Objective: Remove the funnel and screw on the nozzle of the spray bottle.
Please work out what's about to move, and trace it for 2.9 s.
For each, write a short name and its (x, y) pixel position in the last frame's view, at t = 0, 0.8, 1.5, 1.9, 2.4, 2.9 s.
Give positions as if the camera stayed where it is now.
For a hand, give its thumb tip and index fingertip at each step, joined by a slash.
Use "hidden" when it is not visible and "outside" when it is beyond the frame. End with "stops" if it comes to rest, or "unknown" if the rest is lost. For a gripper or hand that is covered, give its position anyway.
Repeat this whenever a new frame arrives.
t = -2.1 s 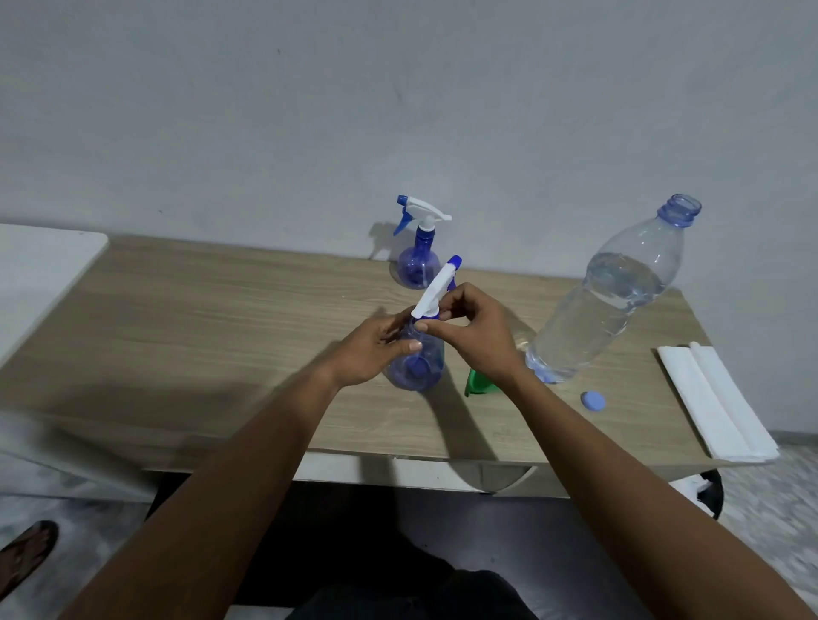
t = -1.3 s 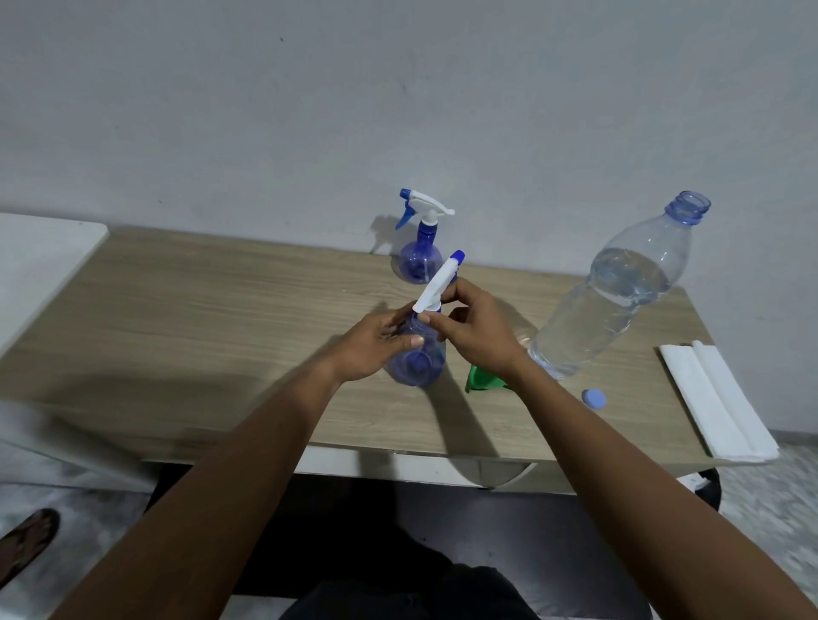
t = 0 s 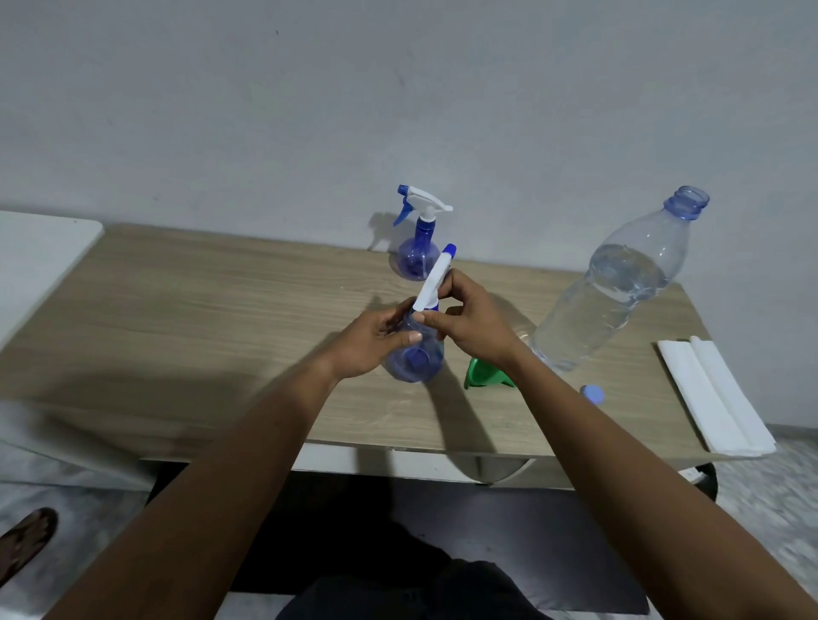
tall blue spray bottle: (415, 350) (416, 350) (417, 352) (408, 388) (400, 456) (407, 472)
white spray nozzle with dark blue trigger: (435, 280) (435, 281) (434, 280) (437, 291) (413, 348) (415, 365)
left hand: (409, 341)/(418, 306) (411, 341)/(424, 304) (417, 340)/(424, 305) (415, 378)/(424, 342) (406, 426)/(410, 417) (409, 439)/(413, 433)
right hand: (415, 318)/(430, 303) (428, 317)/(422, 303) (420, 317)/(432, 304) (423, 333)/(426, 322) (397, 372)/(398, 365) (397, 380)/(406, 390)

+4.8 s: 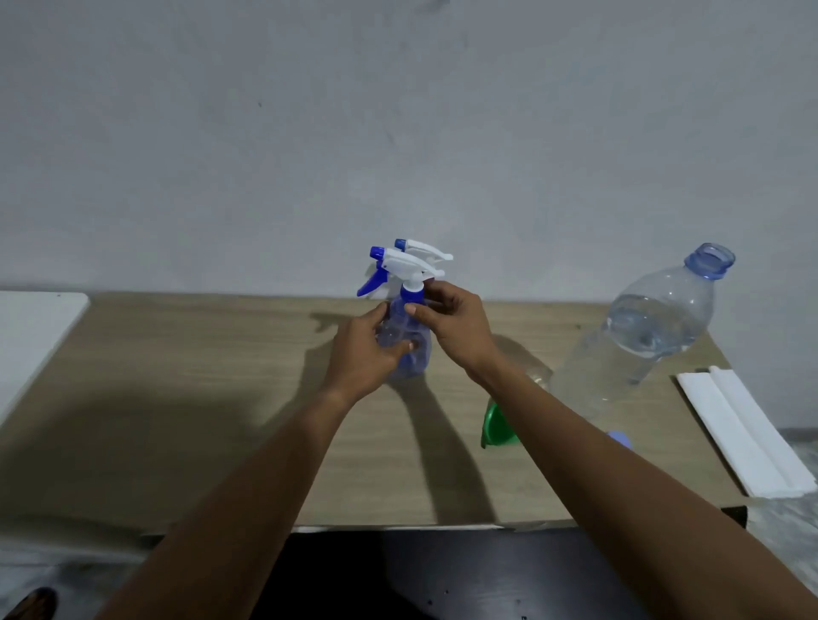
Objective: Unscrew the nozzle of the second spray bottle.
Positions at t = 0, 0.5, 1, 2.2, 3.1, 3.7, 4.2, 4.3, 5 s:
tall blue spray bottle: (405, 337) (380, 304) (379, 292) stops
white spray nozzle with dark blue trigger: (403, 267) (372, 247) (369, 238) stops
round blue spray bottle: hidden (418, 300) (425, 301) (427, 457) stops
white spray nozzle with light blue trigger: (423, 249) (423, 249) (431, 251) (436, 393) (426, 411) stops
left hand: (414, 344)/(408, 306) (392, 308)/(380, 283) (388, 297)/(377, 274) (424, 455)/(428, 432) (415, 459)/(422, 425) (417, 457)/(423, 428) (415, 457)/(425, 436) (417, 457)/(427, 441) (415, 459)/(420, 439)
right hand: (409, 310)/(411, 292) (425, 284)/(439, 279) (427, 279)/(435, 267) (423, 432)/(444, 421) (424, 443)/(433, 427) (422, 439)/(434, 424) (420, 445)/(432, 413) (420, 443)/(440, 414) (424, 443)/(443, 425)

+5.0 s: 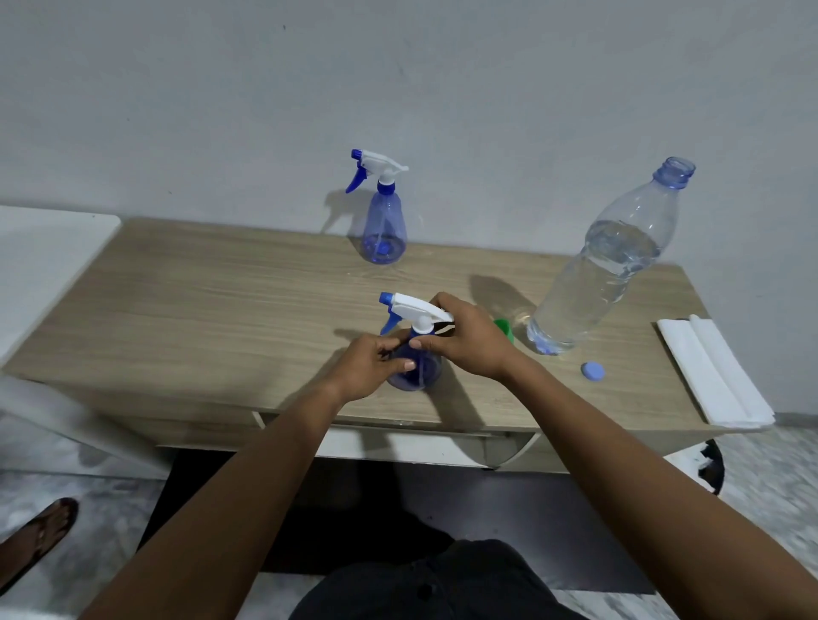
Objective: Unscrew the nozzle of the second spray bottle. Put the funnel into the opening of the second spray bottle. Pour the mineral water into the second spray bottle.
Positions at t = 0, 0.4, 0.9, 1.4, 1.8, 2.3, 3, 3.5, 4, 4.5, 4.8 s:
round blue spray bottle: (415, 367) (415, 360) (417, 357) (416, 358) (419, 357) (425, 356) (433, 361) (450, 361) (453, 365) (481, 352) (484, 351)
white spray nozzle with light blue trigger: (415, 311) (437, 235) (432, 277) (421, 302) stops
green plastic funnel: (505, 330) (505, 330) (505, 330) (505, 330) (505, 330) (494, 355) (494, 355) (488, 291) (462, 314) (484, 304) (484, 304)
left hand: (406, 367)/(413, 352) (412, 364)/(420, 350) (413, 362)/(422, 338) (410, 366)/(420, 343) (416, 362)/(425, 338) (424, 361)/(433, 331) (432, 364)/(434, 345) (449, 365)/(448, 357) (453, 365)/(452, 348) (489, 353)/(477, 326) (490, 354)/(479, 325)
right hand: (414, 343)/(432, 328) (433, 280)/(434, 265) (447, 296)/(444, 287) (437, 316)/(436, 299) (485, 332)/(495, 302) (491, 374)/(503, 320) (478, 372)/(505, 332) (493, 316)/(487, 294) (468, 351)/(468, 303) (594, 281)/(649, 263) (568, 272)/(659, 232)

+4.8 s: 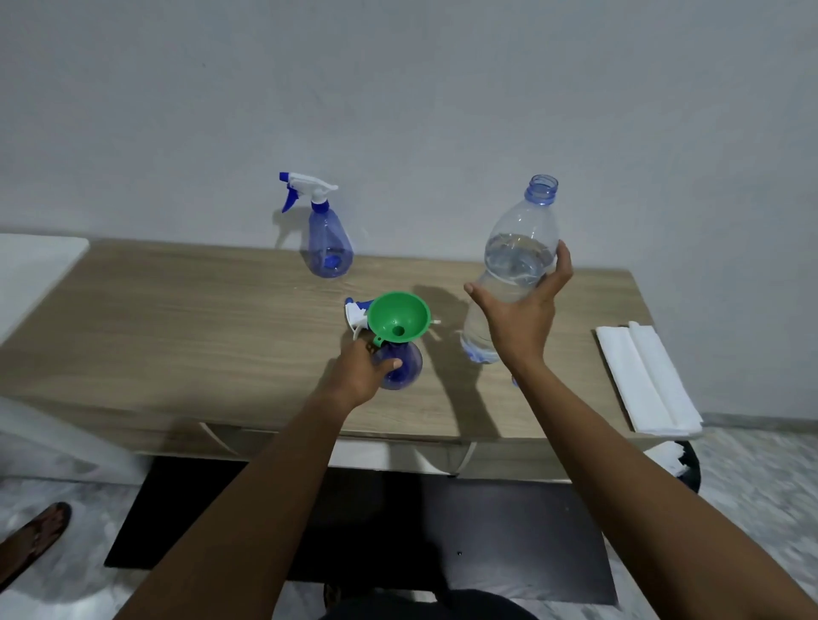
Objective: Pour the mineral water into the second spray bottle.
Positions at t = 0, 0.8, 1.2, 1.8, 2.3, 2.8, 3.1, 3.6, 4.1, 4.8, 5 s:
large clear water bottle: (511, 271) (486, 312) (495, 362) (510, 384) (515, 386) (524, 393) (527, 395) (532, 400) stops
left hand: (405, 365)/(394, 337) (388, 368)/(380, 343) stops
right hand: (465, 285)/(551, 245) (455, 310)/(495, 254) (461, 361)/(478, 299) (472, 385)/(470, 325) (475, 385)/(471, 326) (480, 388)/(475, 333) (481, 389)/(476, 335) (486, 394)/(480, 342) stops

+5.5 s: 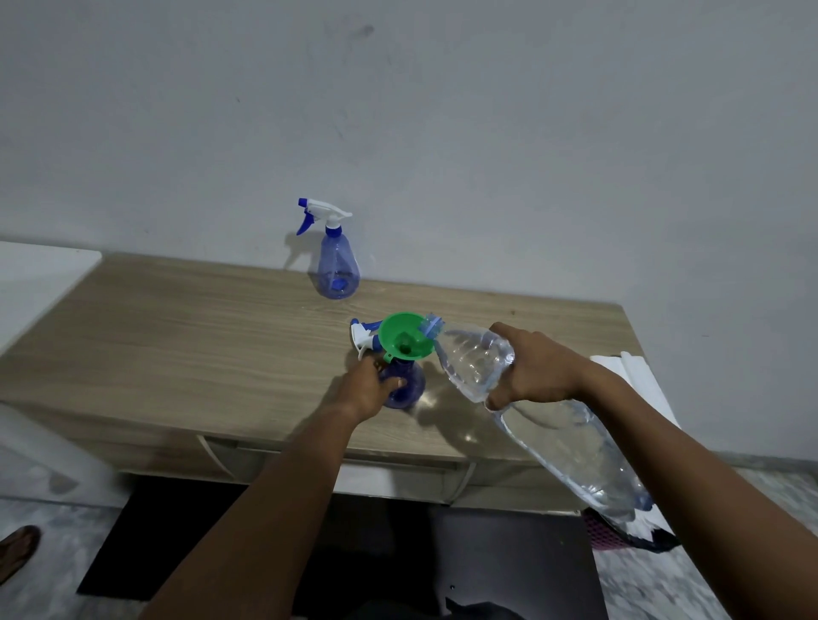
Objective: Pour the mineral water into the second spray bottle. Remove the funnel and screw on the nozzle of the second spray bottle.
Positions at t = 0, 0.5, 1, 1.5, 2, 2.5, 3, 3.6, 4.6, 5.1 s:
round blue spray bottle: (403, 382) (403, 383) (402, 382) (405, 380) (402, 394) (399, 407) (401, 407) (365, 383) (346, 374) (344, 373)
white spray nozzle with light blue trigger: (362, 336) (362, 336) (362, 336) (362, 336) (362, 336) (362, 336) (362, 336) (362, 336) (362, 333) (361, 303)
green plastic funnel: (406, 336) (406, 336) (406, 336) (406, 336) (406, 336) (404, 358) (408, 359) (424, 361) (414, 377) (414, 377)
large clear water bottle: (529, 410) (524, 401) (503, 303) (502, 298) stops
left hand: (400, 385)/(390, 362) (403, 384)/(391, 356) (405, 382)/(393, 350) (411, 378)/(402, 344) (404, 394)/(400, 365) (396, 402)/(379, 382) (403, 403)/(404, 379) (364, 385)/(367, 372) (342, 378)/(341, 357) (341, 377)/(344, 363)
right hand: (489, 405)/(487, 358) (486, 398)/(481, 345) (477, 304)/(513, 256) (477, 296)/(531, 262) (442, 371)/(458, 359) (405, 392)/(416, 342) (408, 391)/(416, 346) (418, 385)/(432, 348) (365, 344)/(373, 328) (370, 317)/(370, 305)

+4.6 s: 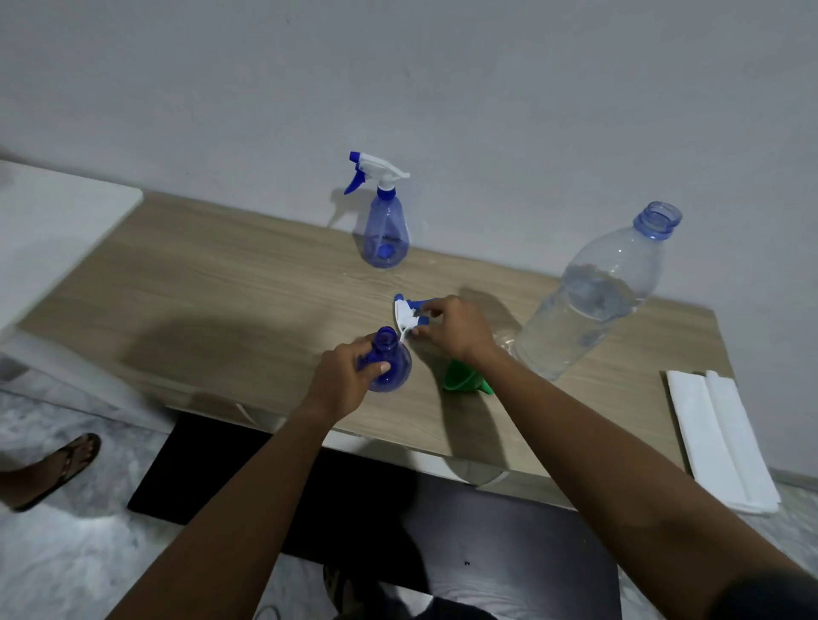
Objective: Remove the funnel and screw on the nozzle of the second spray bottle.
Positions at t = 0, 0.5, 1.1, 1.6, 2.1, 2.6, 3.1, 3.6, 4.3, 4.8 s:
white spray nozzle with light blue trigger: (406, 314) (404, 279) (410, 229) (384, 280) (379, 310) (371, 317) (368, 322) (373, 294) (368, 320) (375, 322)
right hand: (410, 330)/(420, 311) (419, 301)/(420, 286) (423, 267)/(413, 251) (391, 307)/(392, 288) (383, 338)/(386, 320) (388, 342)/(378, 320) (390, 336)/(372, 319) (387, 324)/(380, 302) (388, 341)/(378, 326) (388, 345)/(390, 330)

